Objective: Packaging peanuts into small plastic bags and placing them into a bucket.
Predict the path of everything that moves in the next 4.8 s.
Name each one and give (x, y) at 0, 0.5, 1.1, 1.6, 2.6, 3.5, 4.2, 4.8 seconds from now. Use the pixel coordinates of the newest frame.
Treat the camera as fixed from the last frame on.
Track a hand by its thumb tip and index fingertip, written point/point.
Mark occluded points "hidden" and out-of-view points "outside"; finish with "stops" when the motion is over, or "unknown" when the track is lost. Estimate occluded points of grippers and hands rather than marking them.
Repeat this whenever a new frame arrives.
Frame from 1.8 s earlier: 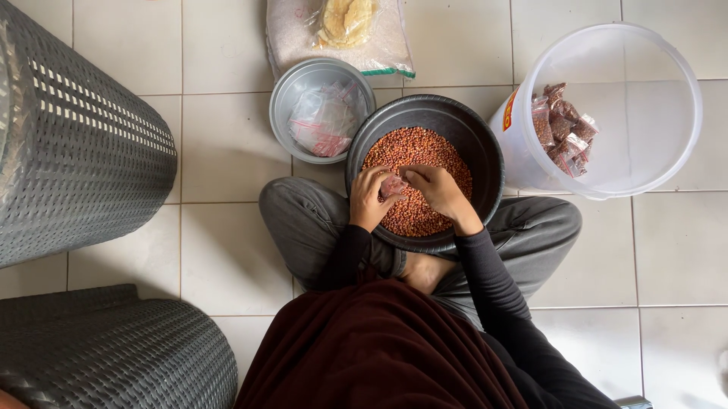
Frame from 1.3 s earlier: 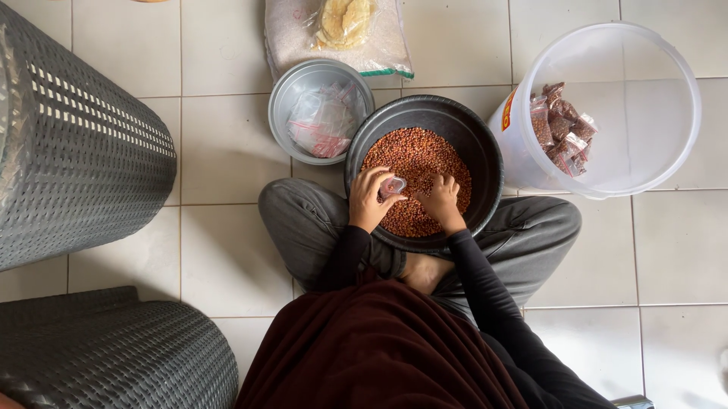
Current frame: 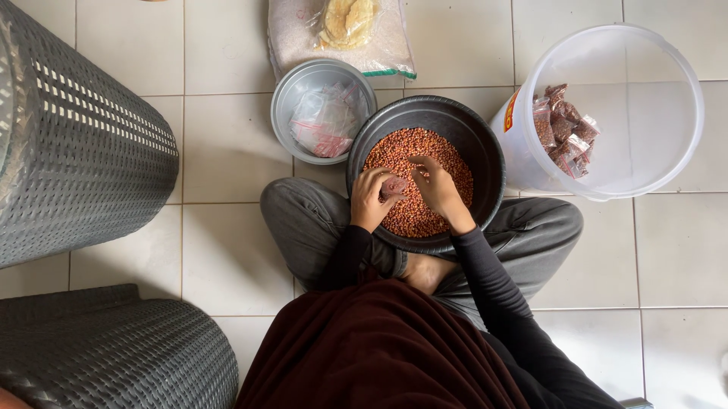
right hand: (412, 172)/(409, 160) (416, 196)/(424, 188) (418, 170)/(415, 171) (409, 169)/(400, 164) (422, 178)/(419, 180) (425, 179)/(437, 168) (412, 178)/(412, 187) (408, 168)/(407, 176)

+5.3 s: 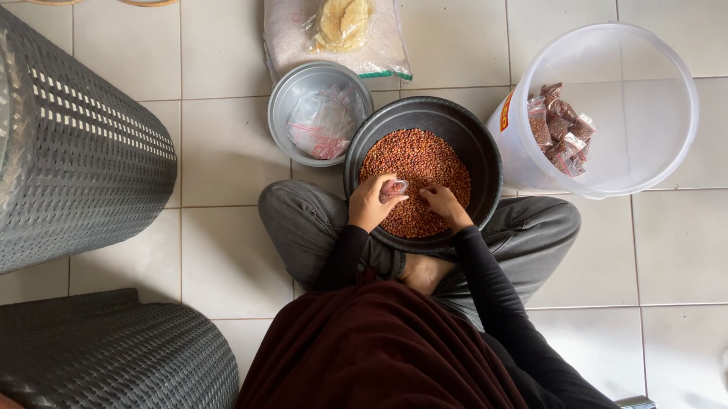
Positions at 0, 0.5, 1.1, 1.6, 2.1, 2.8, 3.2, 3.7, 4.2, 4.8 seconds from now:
small clear plastic bag of peanuts: (394, 190) (397, 189) (397, 190) (395, 188) (397, 193) (399, 193) (400, 194) (402, 196) (402, 201) (402, 203)
left hand: (406, 198)/(395, 179) (403, 197)/(396, 179) (405, 199)/(398, 179) (405, 197)/(393, 179) (407, 203)/(396, 185) (396, 185)/(396, 182) (395, 188)/(398, 182) (397, 191)/(397, 185) (398, 191)/(396, 190) (398, 197)/(397, 193)
right hand: (416, 190)/(422, 190) (416, 189)/(410, 198) (410, 170)/(406, 173) (421, 194)/(426, 195) (418, 172)/(419, 182) (404, 193)/(407, 184) (402, 192)/(402, 182) (400, 197)/(407, 187) (405, 194)/(405, 194) (409, 192)/(409, 196)

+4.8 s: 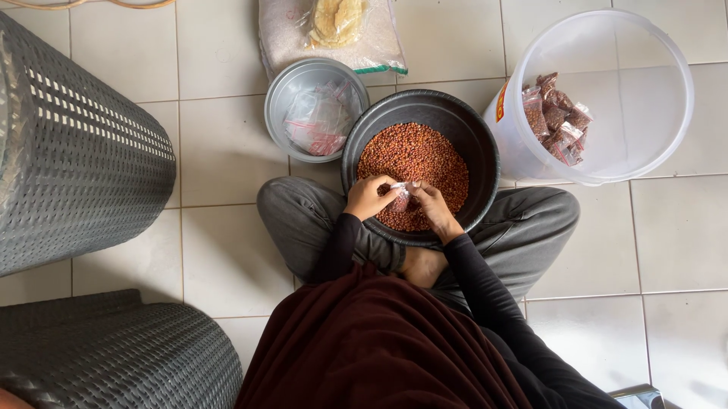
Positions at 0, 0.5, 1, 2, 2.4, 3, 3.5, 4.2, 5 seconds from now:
small clear plastic bag of peanuts: (400, 197) (402, 198) (399, 195) (398, 197) (398, 197) (397, 196) (397, 196) (431, 171) (606, 124)
left hand: (396, 190)/(396, 186) (398, 190)/(398, 187) (392, 185)/(392, 184) (394, 185)/(393, 187) (395, 188)/(393, 187) (393, 187)/(390, 186) (394, 183)/(389, 186) (421, 164)/(416, 149) (575, 142)/(567, 107)
right hand: (408, 186)/(408, 190) (401, 188)/(401, 187) (404, 183)/(407, 183) (399, 185)/(402, 185) (403, 182)/(405, 183) (403, 184)/(406, 184) (400, 186)/(403, 184) (425, 188)/(429, 178) (597, 143)/(638, 127)

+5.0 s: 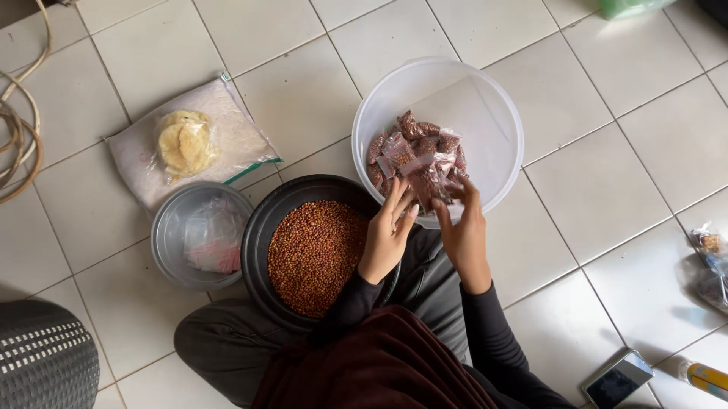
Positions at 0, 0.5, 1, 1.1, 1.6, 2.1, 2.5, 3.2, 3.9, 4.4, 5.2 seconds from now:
small clear plastic zip bag: hidden hidden hidden hidden (211, 220) (191, 314) (253, 337) (273, 291) (284, 291) stops
left hand: (414, 210)/(395, 177) (361, 239)/(363, 216) (221, 267)/(218, 251) (220, 249)/(214, 239) (228, 237)/(219, 228) (195, 301)/(214, 267) (257, 315)/(277, 296) (278, 292)/(265, 275) (296, 292)/(277, 276) (295, 293)/(277, 278) (292, 291)/(271, 276)
right hand: (434, 201)/(460, 175) (401, 219)/(397, 206) (241, 237)/(230, 227) (227, 221)/(214, 214) (222, 208)/(218, 209) (187, 300)/(191, 292) (246, 339)/(250, 335) (305, 254)/(304, 244) (309, 269)/(310, 262) (286, 279)/(282, 274) (317, 282)/(324, 274)

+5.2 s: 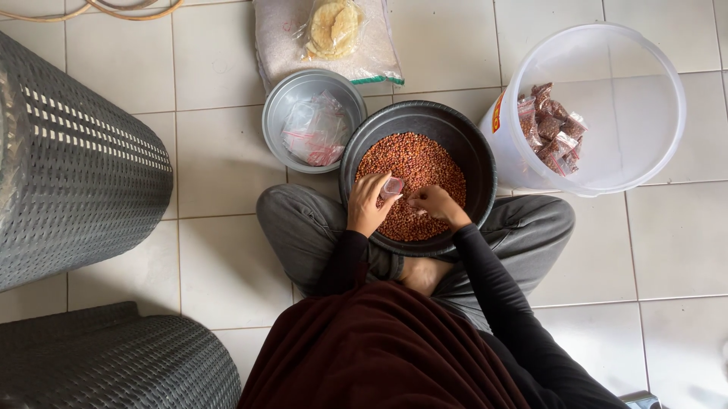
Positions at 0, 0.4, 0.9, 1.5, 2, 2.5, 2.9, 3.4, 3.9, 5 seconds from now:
right hand: (404, 206)/(409, 203) (407, 175)/(401, 172) (402, 180)/(414, 151) (410, 188)/(407, 183) (402, 173)/(397, 170) (402, 185)/(418, 164) (401, 186)/(399, 181) (406, 170)/(403, 168) (400, 171)/(394, 168) (409, 198)/(408, 200)

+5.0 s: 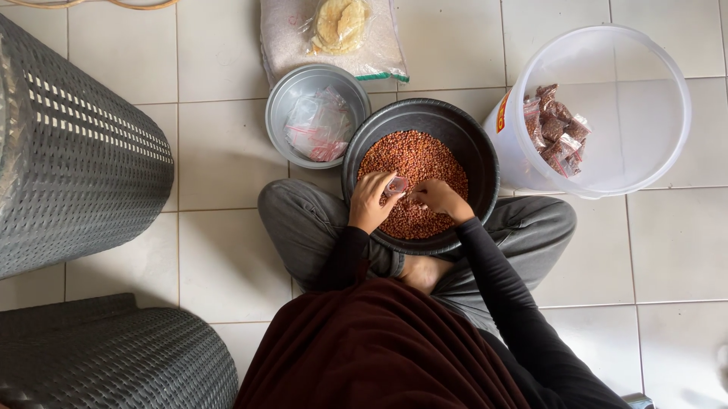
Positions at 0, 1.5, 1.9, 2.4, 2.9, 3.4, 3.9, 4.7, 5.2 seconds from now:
right hand: (411, 195)/(410, 197) (406, 198)/(417, 200) (413, 198)/(413, 196) (410, 175)/(405, 172) (408, 187)/(423, 166) (403, 202)/(411, 210) (412, 181)/(412, 182) (408, 169)/(425, 159) (403, 193)/(414, 204)

